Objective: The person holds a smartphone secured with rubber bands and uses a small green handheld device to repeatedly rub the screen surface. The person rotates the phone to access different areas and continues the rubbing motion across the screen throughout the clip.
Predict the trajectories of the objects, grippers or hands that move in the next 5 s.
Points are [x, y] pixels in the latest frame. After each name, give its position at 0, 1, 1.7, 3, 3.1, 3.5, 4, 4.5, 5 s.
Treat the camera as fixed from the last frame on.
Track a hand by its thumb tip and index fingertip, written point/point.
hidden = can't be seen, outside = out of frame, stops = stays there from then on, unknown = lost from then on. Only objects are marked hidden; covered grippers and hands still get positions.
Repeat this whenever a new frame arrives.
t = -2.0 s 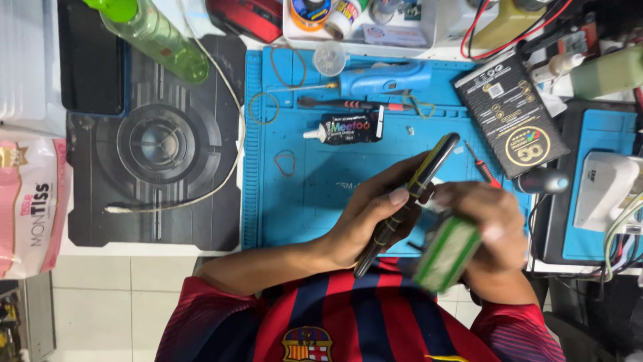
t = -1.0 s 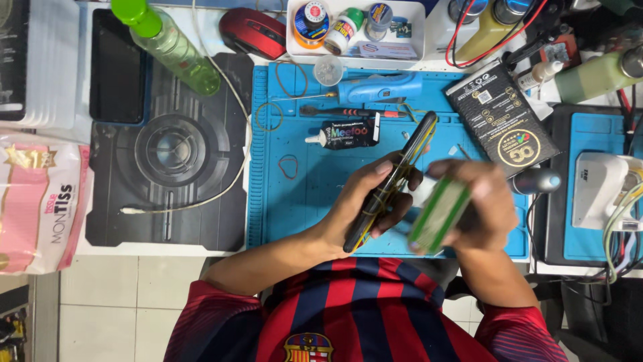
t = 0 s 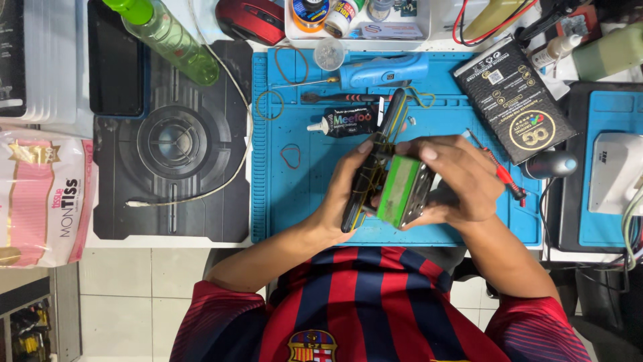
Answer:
black smartphone wrapped in rubber bands: [374, 161] [375, 162] [377, 166] [379, 169] [379, 169] [377, 169] [377, 168] [376, 169] [372, 178]
small green cooling fan: [404, 192] [428, 154] [403, 223] [441, 162] [442, 164] [435, 153] [435, 153] [467, 159] [471, 170]
left hand: [365, 140]/[399, 150] [367, 144]/[400, 157] [368, 148]/[404, 137] [367, 154]/[406, 149] [371, 147]/[407, 158] [371, 150]/[406, 157] [365, 151]/[404, 163] [362, 151]/[408, 153] [359, 166]/[391, 115]
right hand: [394, 206]/[430, 140] [392, 182]/[453, 120] [403, 238]/[422, 174] [401, 190]/[473, 127] [401, 190]/[474, 127] [394, 182]/[464, 119] [401, 184]/[466, 117] [428, 207]/[500, 123] [437, 212]/[511, 130]

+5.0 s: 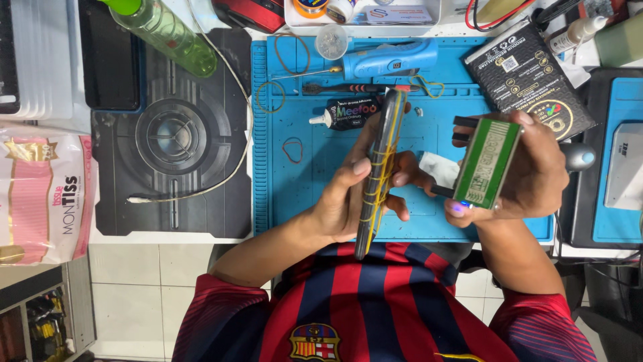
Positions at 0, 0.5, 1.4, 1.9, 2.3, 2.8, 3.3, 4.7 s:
black smartphone wrapped in rubber bands: [380, 173] [380, 173] [395, 174] [394, 173] [385, 144] [406, 173] [409, 190] [412, 184]
small green cooling fan: [487, 164] [500, 167] [462, 156] [465, 157] [468, 156] [523, 150] [509, 215] [523, 204]
left hand: [365, 161]/[401, 104] [363, 160]/[406, 106] [387, 157]/[429, 129] [382, 157]/[427, 130] [342, 130]/[407, 133] [410, 188]/[433, 166] [411, 217]/[425, 193] [405, 213]/[410, 144]
right hand: [448, 208]/[535, 121] [456, 212]/[547, 126] [416, 186]/[506, 106] [422, 196]/[503, 112] [425, 191]/[510, 114] [478, 193]/[575, 91] [530, 238]/[526, 152] [538, 234]/[560, 144]

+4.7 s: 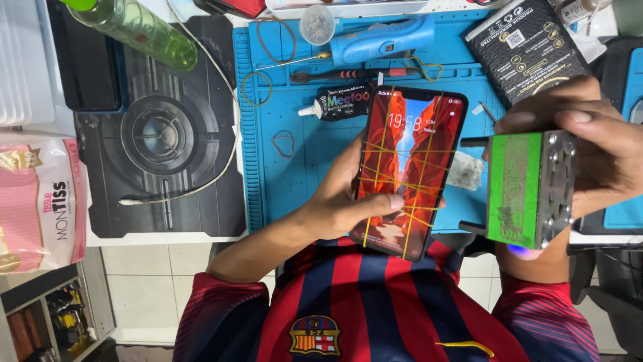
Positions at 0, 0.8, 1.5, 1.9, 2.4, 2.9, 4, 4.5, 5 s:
black smartphone wrapped in rubber bands: [407, 172] [400, 180] [397, 182] [396, 181] [394, 181] [398, 181] [403, 189] stops
small green cooling fan: [528, 189] [507, 203] [508, 185] [481, 205] [493, 176] [534, 137] [573, 165] [560, 190] [530, 199]
left hand: [401, 203]/[405, 129] [374, 196]/[414, 141] [371, 193]/[411, 153] [370, 190]/[409, 155] [369, 189]/[408, 156] [372, 192]/[411, 153] [375, 209]/[410, 152] [380, 213]/[409, 148] [375, 208]/[407, 145]
right hand: [547, 220]/[569, 121] [521, 238]/[546, 132] [488, 214]/[550, 107] [472, 207]/[513, 125] [462, 213]/[533, 116] [499, 211]/[567, 91] [536, 143]/[593, 84] [557, 197]/[603, 95] [527, 223]/[562, 121]

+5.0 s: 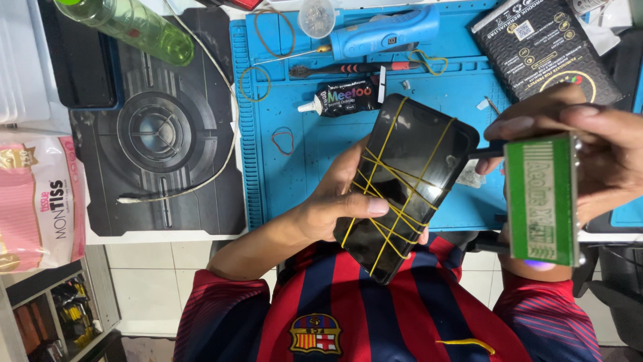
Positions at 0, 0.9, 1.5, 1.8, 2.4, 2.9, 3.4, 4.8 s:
black smartphone wrapped in rubber bands: [406, 187] [394, 176] [388, 170] [390, 167] [368, 130] [366, 166] [369, 212] [404, 187]
small green cooling fan: [543, 200] [492, 185] [471, 199] [469, 205] [483, 157] [521, 209] [580, 230] [581, 166]
left hand: [380, 208]/[414, 142] [365, 181]/[407, 143] [364, 165]/[404, 142] [363, 162]/[405, 141] [317, 116]/[390, 93] [358, 204]/[342, 90] [384, 271]/[305, 196] [390, 247]/[346, 133]
right hand: [537, 224]/[582, 118] [467, 191]/[518, 114] [465, 229]/[496, 126] [457, 236]/[489, 135] [456, 210]/[512, 94] [519, 222]/[525, 123] [579, 193]/[557, 148] [565, 231]/[538, 134]

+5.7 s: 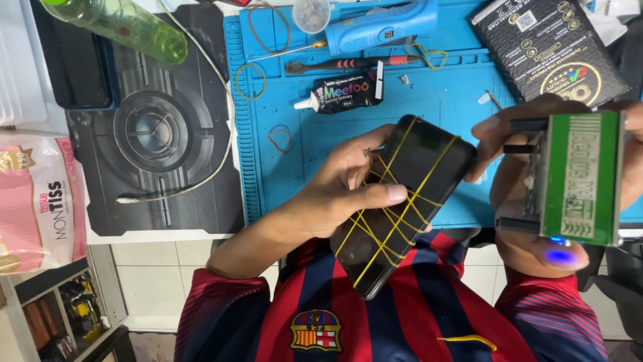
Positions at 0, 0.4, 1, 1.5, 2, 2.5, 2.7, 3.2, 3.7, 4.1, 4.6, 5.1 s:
black smartphone wrapped in rubber bands: [402, 204] [402, 206] [402, 197] [407, 194] [400, 202] [400, 202] [400, 202] [402, 204] [401, 202] [400, 199] [399, 193] [390, 176]
small green cooling fan: [580, 178] [559, 194] [530, 196] [551, 178] [547, 214] [537, 218] [537, 216] [546, 202] [514, 241] [505, 218] [475, 240] [462, 247]
left hand: [404, 197]/[423, 155] [407, 214]/[422, 160] [384, 183]/[414, 128] [395, 196]/[412, 125] [401, 207]/[417, 125] [406, 206]/[422, 142] [404, 208]/[422, 145] [407, 219]/[423, 144] [408, 216]/[419, 135] [409, 221]/[416, 132] [409, 212]/[417, 133] [409, 181]/[401, 112]
right hand: [556, 189]/[525, 111] [519, 232]/[561, 126] [514, 236]/[553, 146] [517, 229]/[543, 138] [521, 239]/[510, 156] [504, 232]/[528, 142] [510, 223]/[547, 138] [488, 200]/[578, 124] [508, 241]/[544, 165] [508, 230]/[538, 152] [470, 239]/[496, 162] [482, 254]/[479, 173]

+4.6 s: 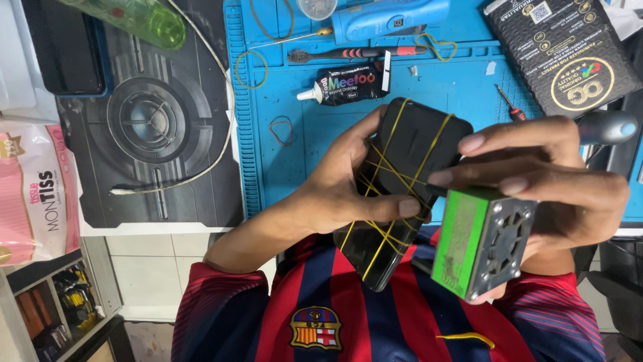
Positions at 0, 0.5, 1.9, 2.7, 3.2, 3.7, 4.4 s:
black smartphone wrapped in rubber bands: [403, 192] [394, 174] [391, 171] [411, 185] [411, 183] [411, 183] [395, 175]
small green cooling fan: [483, 244] [470, 251] [452, 246] [508, 180] [524, 176] [521, 184] [567, 170]
left hand: [413, 212]/[423, 131] [413, 180]/[407, 108] [411, 178]/[396, 105] [422, 216]/[411, 123] [422, 214]/[408, 122] [420, 215]/[407, 126] [421, 205]/[386, 122]
right hand: [477, 243]/[508, 164] [491, 259]/[490, 175] [464, 280]/[476, 187] [457, 233]/[557, 115] [499, 240]/[565, 116] [501, 253]/[569, 120] [537, 248]/[608, 105]

